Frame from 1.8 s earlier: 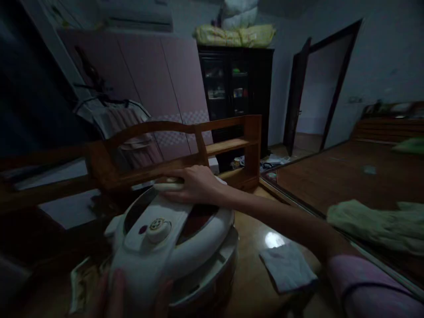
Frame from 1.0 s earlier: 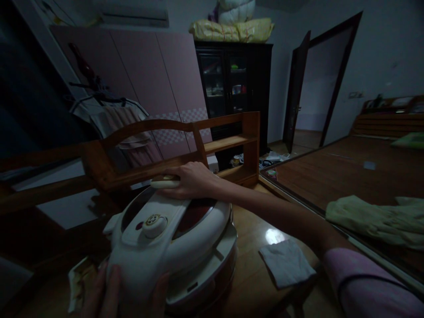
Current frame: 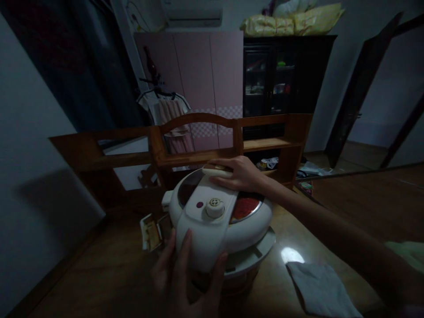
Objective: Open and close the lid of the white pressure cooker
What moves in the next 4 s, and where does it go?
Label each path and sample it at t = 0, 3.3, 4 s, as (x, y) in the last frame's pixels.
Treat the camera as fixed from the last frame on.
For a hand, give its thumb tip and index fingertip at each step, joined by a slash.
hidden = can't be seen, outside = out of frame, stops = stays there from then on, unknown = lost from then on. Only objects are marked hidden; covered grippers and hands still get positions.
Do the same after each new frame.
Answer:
white pressure cooker lid: (219, 208) (227, 208) (223, 207)
left hand: (220, 250)/(190, 234) (198, 273)/(136, 281) (181, 232)/(146, 221)
right hand: (213, 179)/(210, 164) (208, 179)/(204, 169) (208, 179)/(197, 170)

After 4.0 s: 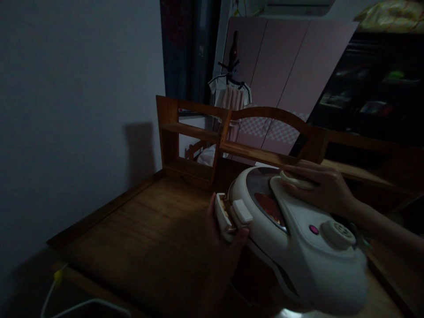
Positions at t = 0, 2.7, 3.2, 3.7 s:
white pressure cooker lid: (301, 225) hidden (410, 189) outside
left hand: (244, 225)/(213, 196) (232, 220)/(216, 194) (295, 265)/(297, 238) (296, 260)/(272, 246)

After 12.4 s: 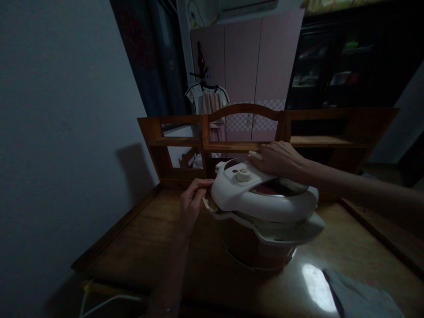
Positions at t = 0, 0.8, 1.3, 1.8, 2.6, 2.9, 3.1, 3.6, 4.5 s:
white pressure cooker lid: (264, 188) (262, 186) (267, 180) (261, 186) (259, 188) (260, 188) (264, 191) (255, 188) (254, 190)
left hand: (206, 187)/(213, 184) (232, 200)/(220, 179) (252, 198)/(227, 170) (247, 205)/(225, 176) (253, 209)/(215, 181) (254, 211)/(220, 183) (263, 216)/(229, 188) (258, 210)/(222, 183) (262, 214)/(226, 187)
right hand: (250, 157)/(266, 159) (250, 155)/(263, 158) (254, 146)/(267, 147) (253, 154)/(263, 155) (246, 157)/(258, 154) (246, 158)/(258, 155) (251, 160)/(261, 155) (247, 158)/(255, 156) (248, 159)/(256, 156)

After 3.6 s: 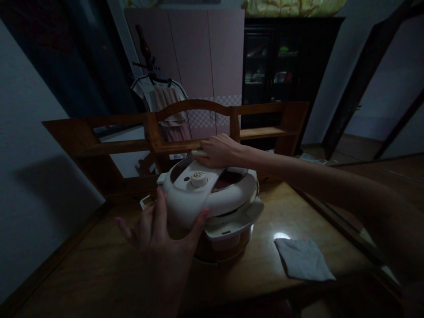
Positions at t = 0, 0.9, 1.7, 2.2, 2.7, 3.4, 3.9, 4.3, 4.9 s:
white pressure cooker lid: (207, 186) (207, 189) (212, 185) (216, 183) (219, 182) stops
right hand: (196, 157)/(207, 153) (197, 157)/(208, 153) (269, 142)/(275, 115) (249, 228)/(268, 209) (232, 241)/(255, 215) stops

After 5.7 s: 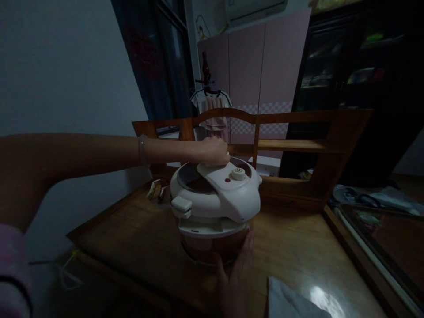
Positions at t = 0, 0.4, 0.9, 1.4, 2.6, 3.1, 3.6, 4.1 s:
left hand: (229, 156)/(217, 153) (226, 156)/(216, 153) (224, 157)/(211, 156) (228, 160)/(215, 158) (232, 161)/(219, 159) (233, 161)/(219, 158) (223, 163)/(220, 157) (223, 165)/(218, 158)

